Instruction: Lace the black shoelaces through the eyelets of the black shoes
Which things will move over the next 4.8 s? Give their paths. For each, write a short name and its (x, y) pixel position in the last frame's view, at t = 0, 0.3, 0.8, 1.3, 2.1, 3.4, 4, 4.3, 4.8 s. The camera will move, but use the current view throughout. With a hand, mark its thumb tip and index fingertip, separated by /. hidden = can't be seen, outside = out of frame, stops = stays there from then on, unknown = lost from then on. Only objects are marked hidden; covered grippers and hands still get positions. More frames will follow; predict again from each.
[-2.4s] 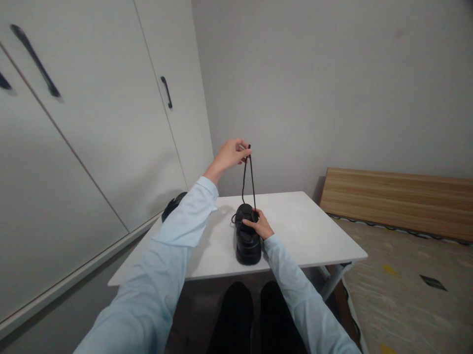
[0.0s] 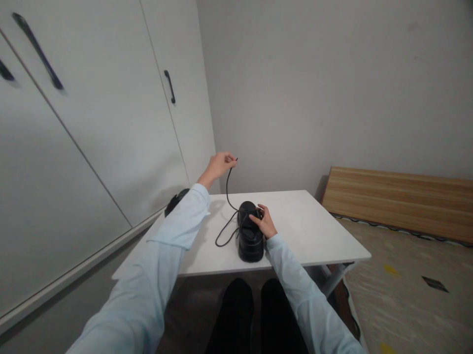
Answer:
black shoelace: (234, 207) (237, 208) (232, 219) (229, 222) (235, 222) (240, 216) (263, 202) (267, 203) (269, 206)
left hand: (235, 163)/(235, 163) (223, 172)/(224, 171) (231, 200)/(231, 199) (236, 213)/(237, 213) (238, 212)/(238, 212) (241, 207)/(242, 208) (253, 217)/(259, 212) stops
right hand: (249, 216)/(257, 205) (250, 214)/(259, 204) (251, 216)/(254, 207) (248, 218)/(244, 213) (244, 213)/(243, 211) (258, 199)/(259, 202) (287, 188)/(291, 192) (297, 190)/(301, 194) (305, 188)/(307, 192)

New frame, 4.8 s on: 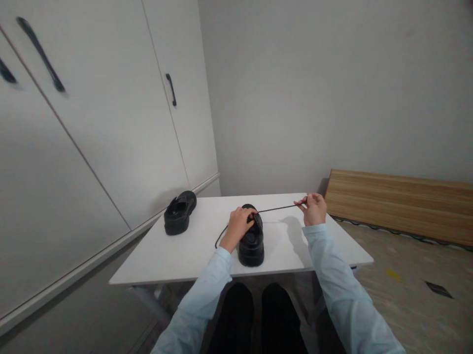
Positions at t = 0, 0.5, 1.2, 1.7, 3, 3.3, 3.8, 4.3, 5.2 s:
black shoelace: (270, 209) (259, 215) (254, 216) (253, 217) (236, 215) (235, 218) (239, 224) (239, 224) (251, 217)
left hand: (252, 221)/(257, 215) (253, 221)/(256, 215) (253, 219)/(255, 217) (252, 215)/(253, 216) (216, 189)/(214, 191) (229, 201)/(229, 203) (240, 218)/(243, 219) (241, 218)/(241, 220) (246, 224)/(243, 210)
right hand: (307, 191)/(309, 195) (263, 211)/(263, 215) (255, 213)/(254, 214) (253, 222)/(255, 209) (254, 221)/(256, 210) (255, 220)/(255, 211) (253, 221)/(251, 217) (246, 222)/(245, 221) (253, 212)/(254, 215)

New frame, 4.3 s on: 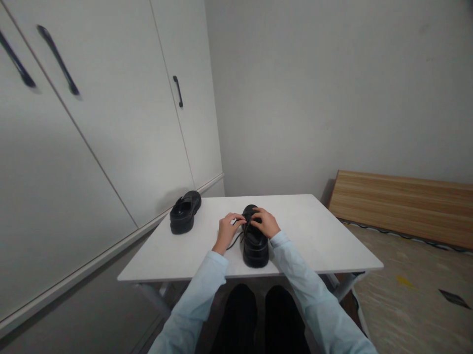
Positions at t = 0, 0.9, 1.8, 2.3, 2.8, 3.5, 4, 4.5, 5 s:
black shoelace: (243, 224) (255, 218) (263, 226) (248, 224) (250, 223) (248, 210) (255, 210) (264, 209) (264, 214)
left hand: (245, 218)/(245, 220) (250, 225)/(247, 211) (247, 221)/(247, 211) (237, 222)/(236, 222) (240, 234)/(242, 234) (248, 201)/(248, 201) (255, 203)/(257, 200) (257, 215)/(257, 214) (257, 215)/(256, 217)
right hand: (251, 223)/(249, 222) (258, 213)/(259, 216) (280, 230)/(281, 233) (277, 237)/(273, 230) (272, 232)/(268, 227) (254, 206)/(253, 205) (257, 204)/(259, 205) (270, 208)/(273, 211) (263, 213)/(266, 216)

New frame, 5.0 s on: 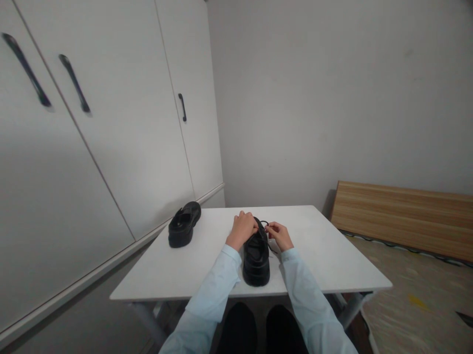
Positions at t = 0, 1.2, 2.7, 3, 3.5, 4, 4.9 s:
black shoelace: (265, 227) (264, 229) (245, 217) (242, 219) (241, 222) (245, 231) (249, 232)
left hand: (257, 229)/(257, 230) (259, 229)/(258, 231) (219, 188)/(218, 194) (207, 182)/(207, 188) (224, 199)/(223, 201) (241, 226)/(246, 225) (243, 230)/(246, 230)
right hand: (264, 227)/(267, 229) (263, 229)/(266, 229) (266, 228)/(268, 232) (262, 230)/(263, 227) (261, 230)/(259, 229) (254, 231)/(251, 232) (253, 231)/(249, 232)

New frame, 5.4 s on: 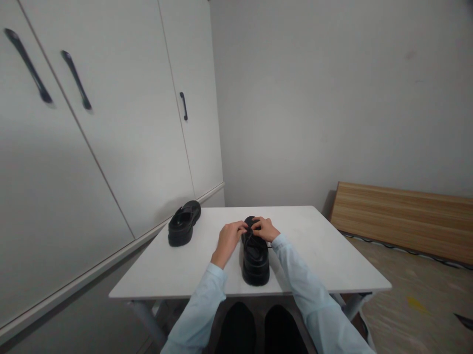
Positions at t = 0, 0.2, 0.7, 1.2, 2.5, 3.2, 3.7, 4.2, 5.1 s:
black shoelace: (250, 233) (251, 233) (254, 233) (258, 231) (265, 228) (262, 231) (263, 233) (261, 232) (252, 229)
left hand: (246, 229)/(250, 227) (249, 230)/(250, 227) (252, 236)/(247, 221) (251, 236)/(244, 223) (250, 236)/(247, 224) (251, 236)/(251, 226) (253, 236)/(256, 230) (258, 234)/(260, 233) (244, 223)/(247, 225)
right hand: (252, 232)/(248, 233) (252, 232)/(249, 233) (253, 230)/(251, 232) (259, 223)/(258, 227) (291, 215)/(292, 221) (266, 227)/(264, 229) (262, 229)/(261, 225) (261, 229)/(258, 226) (258, 237)/(258, 221)

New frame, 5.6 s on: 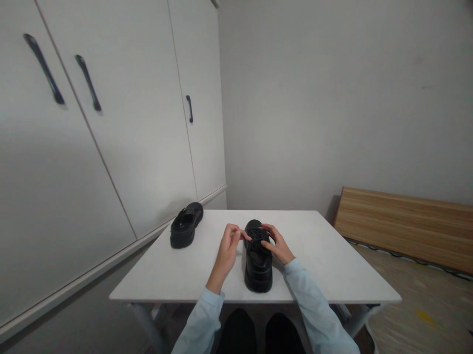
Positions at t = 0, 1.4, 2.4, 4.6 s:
left hand: (239, 230)/(240, 234) (252, 228)/(251, 229) (249, 229)/(249, 232) (246, 234)/(245, 233)
right hand: (261, 242)/(262, 226) (259, 226)/(260, 228) (264, 229)/(265, 232) (269, 232)/(270, 243)

